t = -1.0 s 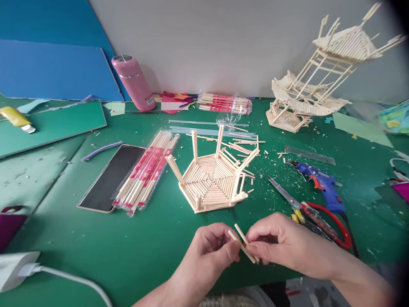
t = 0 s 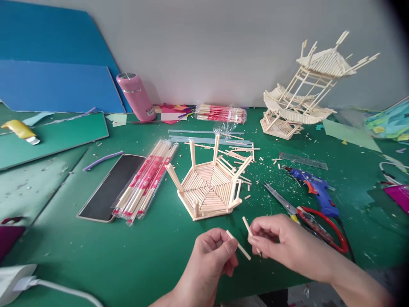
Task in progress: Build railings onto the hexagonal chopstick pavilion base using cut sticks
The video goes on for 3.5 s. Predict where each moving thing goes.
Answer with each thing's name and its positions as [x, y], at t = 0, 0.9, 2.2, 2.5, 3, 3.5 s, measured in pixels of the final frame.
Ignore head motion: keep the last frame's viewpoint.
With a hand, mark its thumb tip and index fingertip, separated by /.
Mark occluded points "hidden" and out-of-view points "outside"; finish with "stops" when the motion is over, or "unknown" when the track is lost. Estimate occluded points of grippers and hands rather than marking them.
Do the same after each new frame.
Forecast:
short cut wooden stick: [249, 229] [273, 184] [216, 220] [216, 217] stops
left hand: [241, 237]/[235, 252] [238, 235]/[236, 243] [216, 218]/[218, 235] [217, 216]/[219, 232] stops
right hand: [248, 242]/[257, 257] [270, 196]/[276, 205] [225, 220]/[224, 231] [225, 218]/[225, 231] [223, 218]/[223, 230] [228, 223]/[230, 237]

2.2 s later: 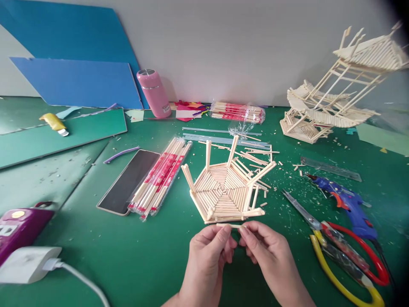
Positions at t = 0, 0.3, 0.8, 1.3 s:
right hand: [240, 228]/[238, 239] [241, 226]/[239, 239] [238, 225]/[237, 237] [244, 231]/[244, 247]

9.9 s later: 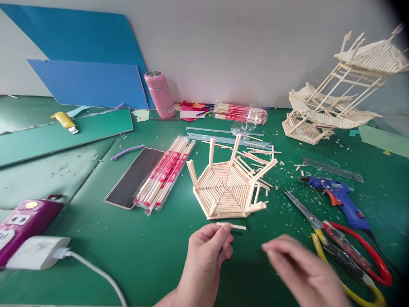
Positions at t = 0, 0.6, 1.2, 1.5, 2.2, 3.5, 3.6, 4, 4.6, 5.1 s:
short cut wooden stick: [232, 226] [233, 223] [233, 220] [232, 219] [232, 218] [232, 216] stops
left hand: [231, 222]/[233, 238] [232, 222]/[230, 250] [232, 220]/[233, 243] [231, 218]/[233, 240] [229, 218]/[233, 237] stops
right hand: [262, 262]/[258, 251] [236, 223]/[234, 235] [236, 219]/[235, 230] [236, 219]/[234, 228] [235, 219]/[232, 227] [237, 218]/[234, 225] [237, 217]/[234, 226] [237, 217]/[235, 228] [237, 216]/[236, 227] [237, 214]/[235, 225]

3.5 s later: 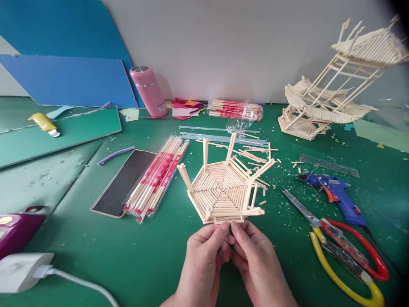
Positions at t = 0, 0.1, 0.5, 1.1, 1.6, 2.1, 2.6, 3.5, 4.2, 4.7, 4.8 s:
hexagonal chopstick pavilion base: [219, 188] [219, 188] [219, 188] [219, 188] [219, 188] [219, 188] [218, 189] [230, 184] [223, 175] stops
short cut wooden stick: [229, 221] [229, 221] [229, 222] [228, 219] [229, 219] [228, 220] [228, 219] [234, 189] [222, 179] stops
left hand: [229, 223]/[233, 243] [228, 222]/[233, 242] [227, 223]/[232, 243] [228, 220]/[232, 240] [228, 222]/[232, 241] [223, 238]/[221, 240] [211, 224]/[214, 219] [212, 176]/[208, 197] [212, 156]/[210, 180] stops
right hand: [234, 224]/[231, 231] [234, 223]/[232, 232] [234, 223]/[232, 234] [234, 222]/[233, 233] [234, 220]/[232, 230] [234, 223]/[232, 233] [250, 227]/[249, 218] [269, 183]/[263, 188] [246, 165]/[236, 155] [242, 167]/[232, 165] [242, 166]/[233, 164]

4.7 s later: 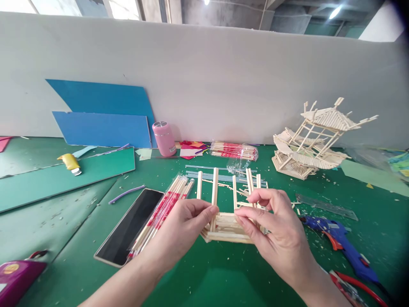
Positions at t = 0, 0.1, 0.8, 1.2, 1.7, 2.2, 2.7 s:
right hand: [245, 216]/[237, 215] [245, 215]/[237, 214] [246, 216]/[237, 214] [245, 215]/[237, 213] [246, 215]/[237, 213] [246, 215]/[238, 213] [250, 218]/[241, 205]

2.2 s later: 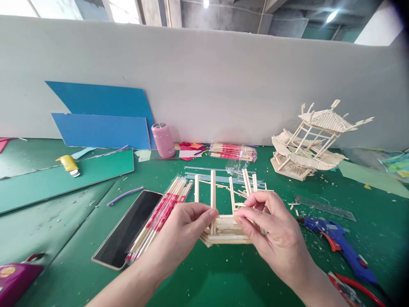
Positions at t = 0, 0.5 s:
right hand: [244, 217]/[236, 215] [248, 220]/[239, 207]

